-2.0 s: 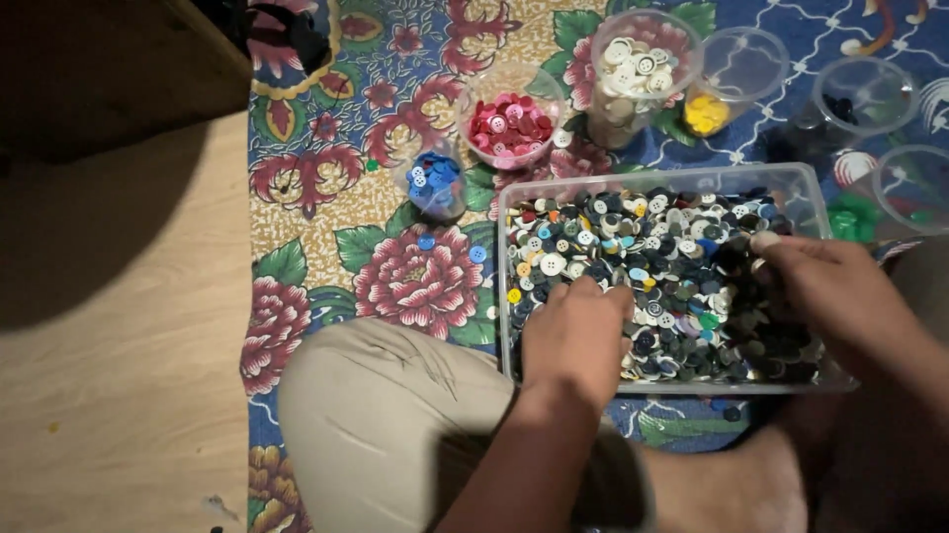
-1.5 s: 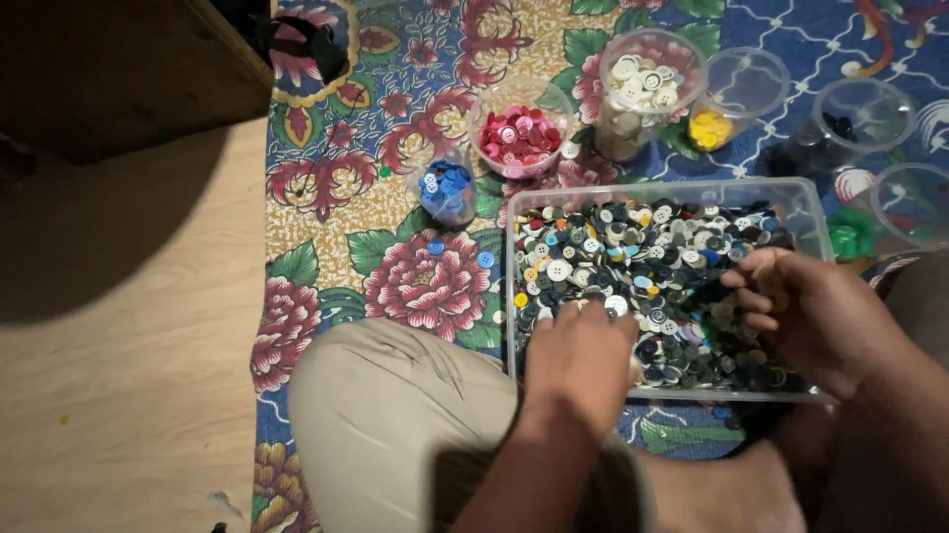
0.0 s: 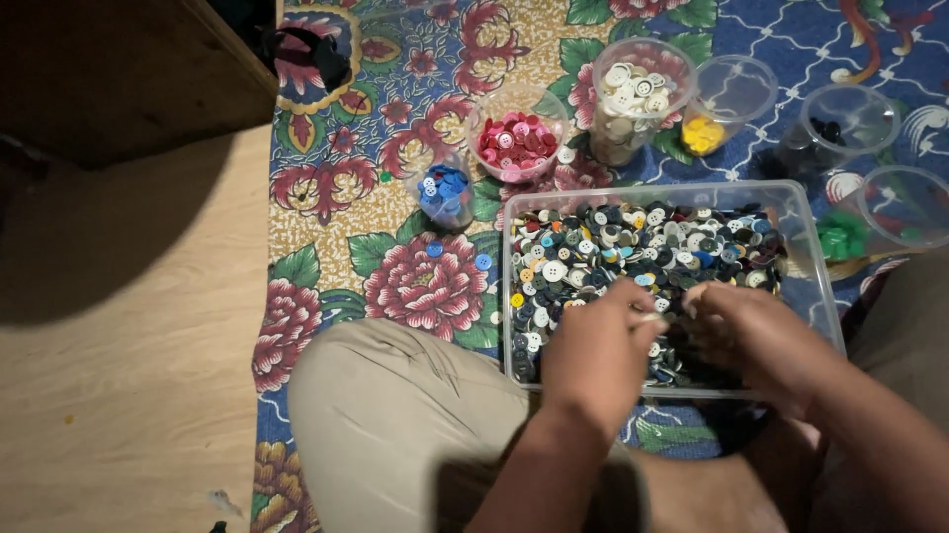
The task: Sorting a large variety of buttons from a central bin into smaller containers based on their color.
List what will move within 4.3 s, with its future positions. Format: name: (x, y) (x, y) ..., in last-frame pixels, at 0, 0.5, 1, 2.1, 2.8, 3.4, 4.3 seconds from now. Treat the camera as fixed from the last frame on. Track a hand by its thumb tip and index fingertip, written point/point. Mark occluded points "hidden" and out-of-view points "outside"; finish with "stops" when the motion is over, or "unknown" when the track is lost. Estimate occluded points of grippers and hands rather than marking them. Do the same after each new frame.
handful of white and cream buttons: (692, 301) (683, 326) (667, 79) hidden hidden hidden hidden
left hand: (651, 330)/(648, 311) (669, 316)/(668, 268) (618, 320)/(624, 289) (611, 326)/(619, 307) (602, 311)/(627, 275) (596, 339)/(611, 321) (636, 223)/(642, 221)
right hand: (702, 299)/(678, 314) (691, 289)/(659, 287) (757, 10)/(687, 82) (803, 340)/(748, 336) (797, 283)/(739, 278) (713, 245)/(678, 221) (690, 222)/(691, 215)

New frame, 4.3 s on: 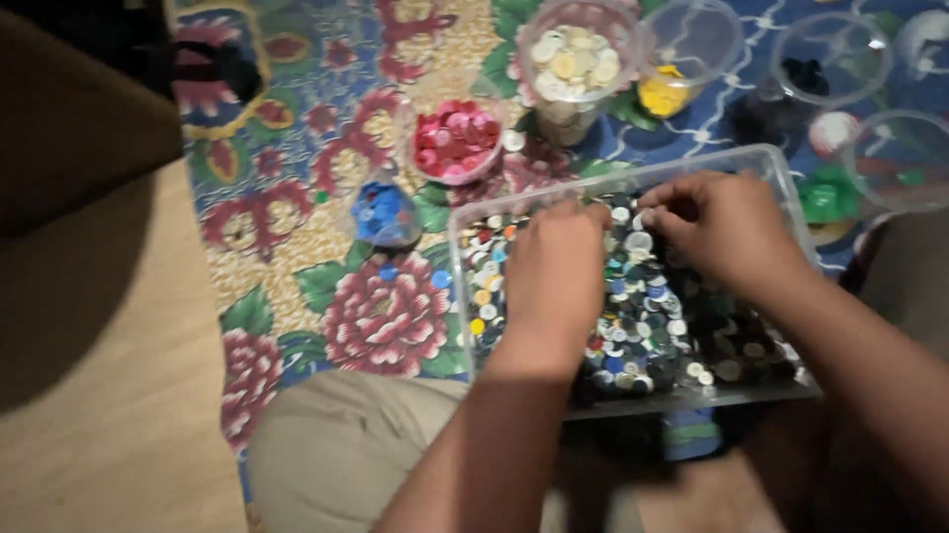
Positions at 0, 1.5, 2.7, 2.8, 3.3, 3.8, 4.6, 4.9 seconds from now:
handful of white and cream buttons: hidden (788, 341) (740, 351) (724, 319) (566, 91) hidden hidden hidden
left hand: (589, 239)/(597, 233) (570, 376)/(562, 348) (616, 373)/(612, 372) (612, 371)/(605, 358) (585, 348)/(573, 348) (665, 324)/(618, 268) (637, 401)/(614, 339) (574, 387)/(574, 366)
right hand: (655, 221)/(656, 209) (787, 297)/(762, 307) (755, 330)/(732, 331) (736, 305)/(705, 280) (689, 35)/(636, 36) (763, 237)/(748, 229) (685, 362)/(666, 304) (790, 361)/(703, 335)

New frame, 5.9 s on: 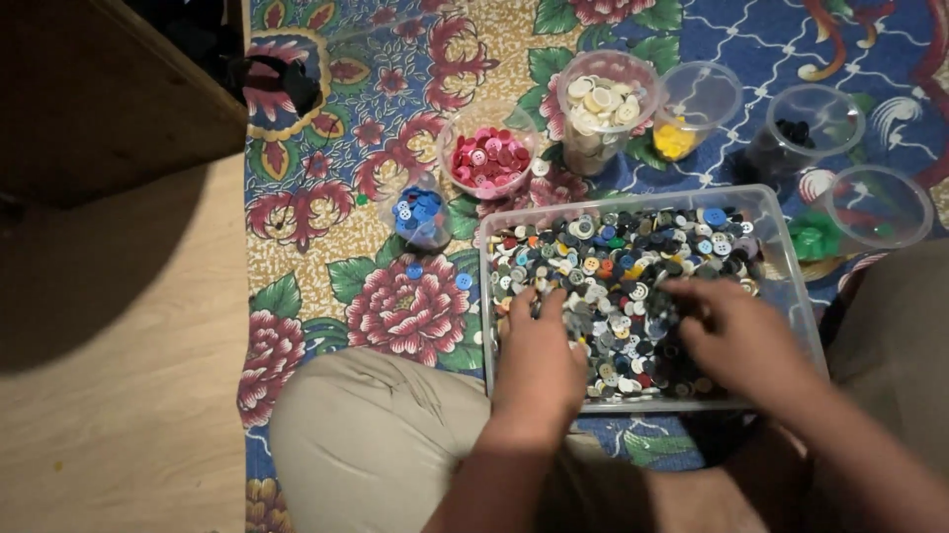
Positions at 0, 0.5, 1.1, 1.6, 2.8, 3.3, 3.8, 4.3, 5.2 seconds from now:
few black buttons: hidden hidden (717, 267) (711, 281) hidden hidden hidden hidden (637, 306)
left hand: (571, 355)/(558, 292) (570, 359)/(561, 307) (609, 322)/(600, 285) (608, 311)/(613, 308) (609, 355)/(613, 344) (597, 372)/(600, 361) (600, 365)/(581, 304) (589, 338)/(585, 285) (570, 401)/(556, 345)
right hand: (695, 332)/(667, 290) (655, 289)/(658, 265) (741, 273)/(725, 236) (730, 287)/(717, 281) (650, 270)/(666, 276) (705, 322)/(686, 318) (737, 331)/(762, 329) (720, 315)/(714, 337) (636, 299)/(609, 280)

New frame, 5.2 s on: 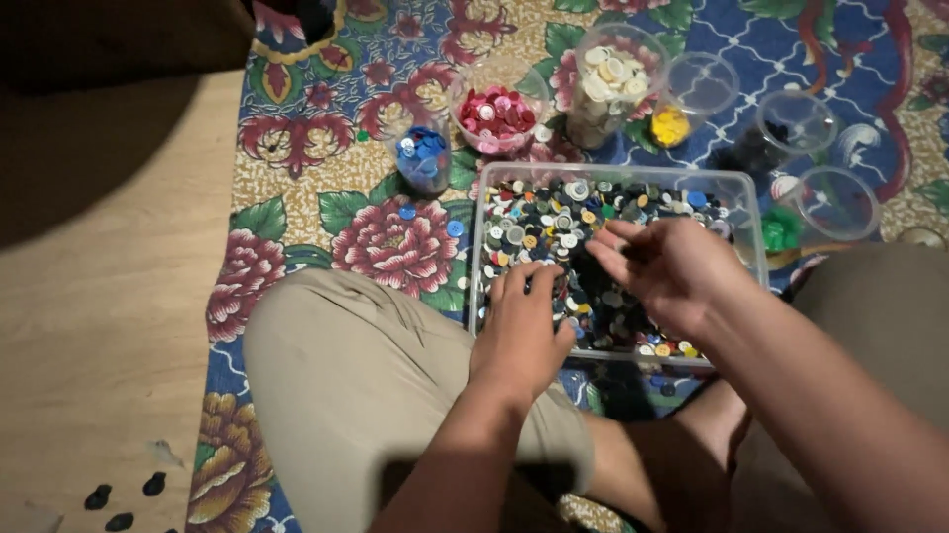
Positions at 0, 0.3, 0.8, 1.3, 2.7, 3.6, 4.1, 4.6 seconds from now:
few black buttons: (635, 249) (615, 213) (806, 136) (785, 116) hidden hidden hidden hidden
left hand: (564, 324)/(556, 276) (567, 324)/(562, 279) (565, 322)/(561, 272) (566, 323)/(563, 272) (572, 285)/(575, 262) (607, 324)/(602, 279) (597, 320)/(588, 320) (590, 320)/(589, 291)
right hand: (639, 236)/(612, 225) (625, 194)/(601, 187) (851, 122)/(809, 128) (843, 142)/(825, 124) (734, 326)/(677, 326) (703, 301)/(653, 260) (657, 319)/(634, 292) (620, 340)/(611, 323)

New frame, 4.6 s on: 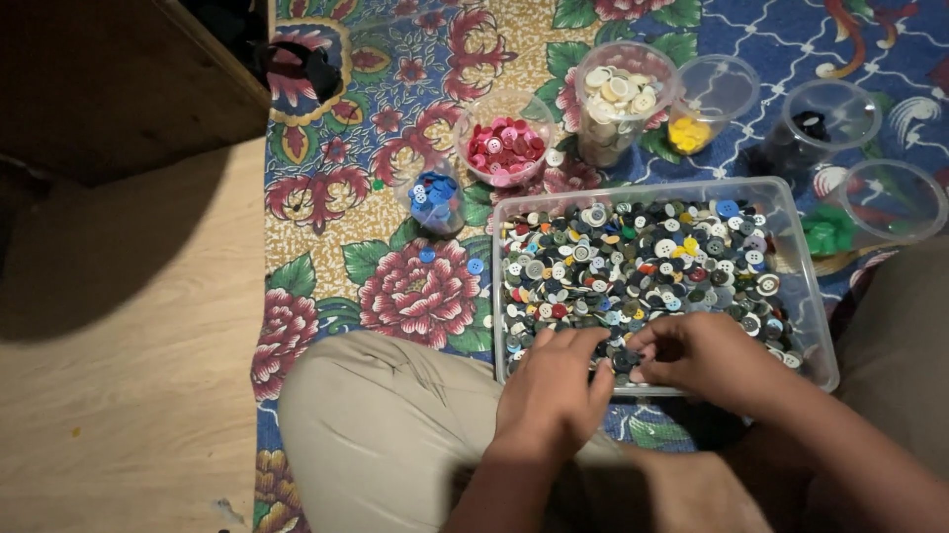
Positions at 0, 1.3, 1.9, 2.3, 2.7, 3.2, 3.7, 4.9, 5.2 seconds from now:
few black buttons: (626, 358) (637, 312) (852, 105) hidden hidden hidden hidden hidden hidden
left hand: (601, 367)/(600, 332) (607, 306)/(600, 292) (587, 363)/(593, 329) (587, 348)/(589, 334) (557, 325)/(560, 275) (593, 352)/(598, 312) (582, 389)/(605, 395) (557, 354)/(596, 301) (562, 364)/(595, 337)
right hand: (644, 379)/(633, 359) (649, 316)/(639, 316) (871, 106)/(844, 109) (701, 329)/(685, 312) (713, 342)/(692, 324) (700, 328)/(661, 298) (695, 371)/(632, 379) (809, 318)/(738, 266) (693, 294)/(684, 253)

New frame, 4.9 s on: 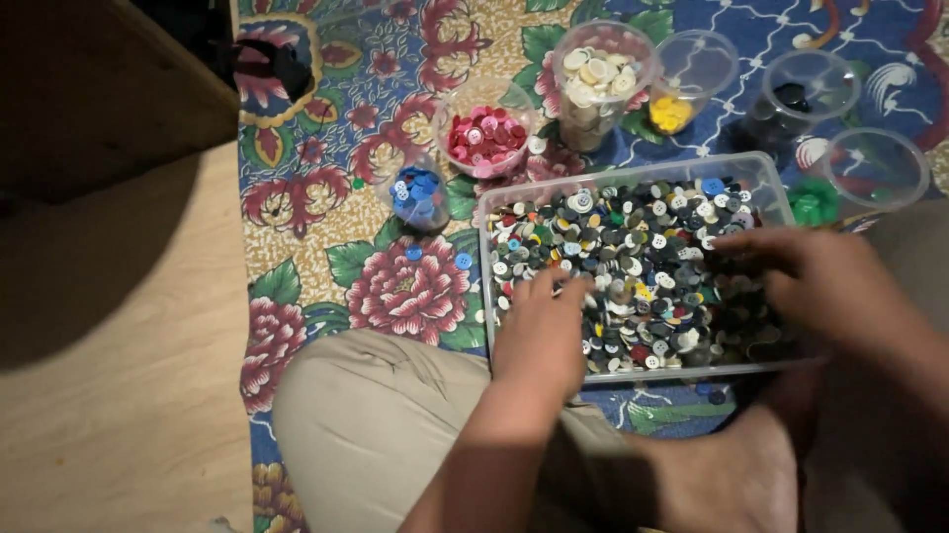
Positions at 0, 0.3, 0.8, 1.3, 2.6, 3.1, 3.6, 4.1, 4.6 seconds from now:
few black buttons: hidden hidden hidden hidden hidden (680, 272) (792, 103) hidden hidden
left hand: (551, 345)/(587, 289) (557, 355)/(588, 325) (551, 354)/(584, 334) (555, 312)/(566, 265) (602, 349)/(602, 353) (595, 330)/(608, 290) (577, 350)/(589, 318) (599, 368)/(604, 367) (592, 326)/(589, 319)
right hand: (798, 291)/(726, 244) (682, 274)/(671, 234) (703, 269)/(687, 240) (664, 295)/(645, 262) (684, 324)/(669, 314) (721, 260)/(683, 257) (861, 115)/(870, 65) (707, 340)/(669, 340) (717, 321)/(681, 286)

